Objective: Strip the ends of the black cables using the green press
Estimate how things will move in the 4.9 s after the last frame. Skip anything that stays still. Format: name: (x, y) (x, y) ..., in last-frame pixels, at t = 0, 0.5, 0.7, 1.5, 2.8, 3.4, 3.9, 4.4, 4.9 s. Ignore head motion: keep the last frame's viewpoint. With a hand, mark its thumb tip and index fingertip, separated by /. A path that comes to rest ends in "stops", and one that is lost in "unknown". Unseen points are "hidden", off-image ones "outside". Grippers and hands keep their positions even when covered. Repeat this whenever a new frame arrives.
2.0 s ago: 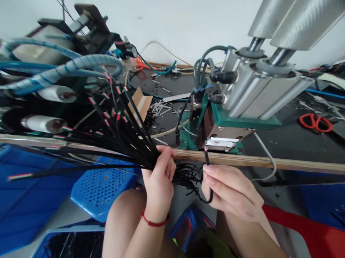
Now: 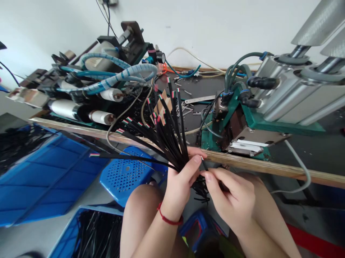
bundle of black cables: (177, 152) (178, 153) (178, 153) (180, 157) (177, 157) (178, 160) (170, 161) (178, 154) (178, 146)
left hand: (202, 154)/(205, 157) (205, 156)/(205, 158) (206, 157)/(205, 159) (208, 159)/(203, 158) (203, 164)/(201, 169) (204, 164)/(202, 167) (201, 165)/(194, 165) (201, 153)/(192, 165) (200, 147)/(192, 159)
right hand: (207, 171)/(203, 180) (208, 170)/(203, 173) (208, 170)/(204, 175) (206, 165)/(206, 187) (208, 163)/(212, 158) (206, 164)/(210, 161) (206, 180)/(200, 181) (228, 173)/(232, 179) (237, 160)/(240, 163)

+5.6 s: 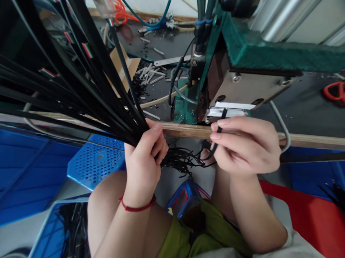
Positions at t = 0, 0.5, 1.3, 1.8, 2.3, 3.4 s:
bundle of black cables: (127, 123) (126, 122) (130, 124) (131, 122) (132, 125) (135, 141)
left hand: (166, 122)/(159, 140) (163, 125)/(158, 139) (167, 125)/(160, 141) (168, 124)/(162, 143) (167, 126)/(162, 141) (171, 136)/(168, 136)
right hand: (214, 134)/(208, 140) (215, 133)/(217, 138) (216, 128)/(223, 130) (216, 127)/(222, 131) (216, 128)/(219, 130) (178, 161)/(168, 170)

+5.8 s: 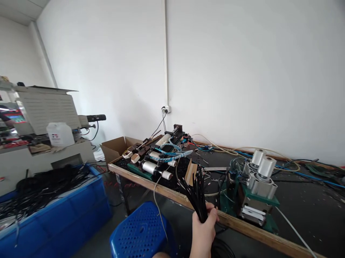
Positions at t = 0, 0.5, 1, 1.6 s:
bundle of black cables: (199, 204) (204, 205) (212, 209) (211, 211)
left hand: (217, 204)/(211, 206) (222, 203)/(217, 207) (234, 214)/(229, 216) (233, 216)/(233, 217)

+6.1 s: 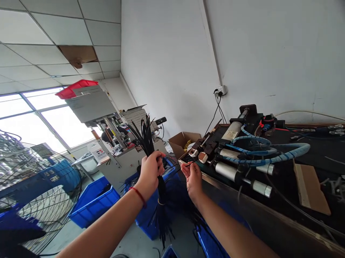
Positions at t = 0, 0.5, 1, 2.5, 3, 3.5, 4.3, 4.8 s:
bundle of black cables: (151, 152) (146, 154) (142, 155) (143, 157) (143, 156) (145, 155) (140, 155) (97, 153)
left hand: (160, 147)/(163, 153) (156, 148)/(159, 151) (152, 148)/(155, 152) (153, 150)/(156, 154) (154, 149)/(157, 154) (156, 148)/(158, 153) (152, 148)/(154, 151) (122, 133)/(132, 143)

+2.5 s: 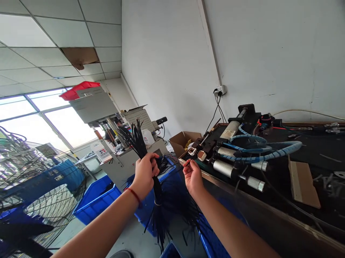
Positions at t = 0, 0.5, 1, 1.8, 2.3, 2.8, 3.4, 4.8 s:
bundle of black cables: (144, 156) (144, 155) (147, 153) (141, 153) (105, 150) hidden (152, 152) hidden
left hand: (154, 148)/(156, 152) (155, 147)/(157, 152) (156, 146)/(159, 151) (152, 146)/(155, 149) (127, 132)/(135, 141) unknown
right hand: (190, 157)/(187, 157) (189, 158)/(186, 158) (189, 157)/(187, 156) (185, 162)/(182, 162) (202, 171)/(202, 179) unknown

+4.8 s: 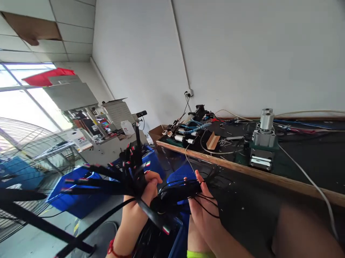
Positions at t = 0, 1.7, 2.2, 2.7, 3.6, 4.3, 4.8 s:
bundle of black cables: (139, 186) (182, 199) (179, 178) (197, 160) (197, 164) (200, 161) (208, 156)

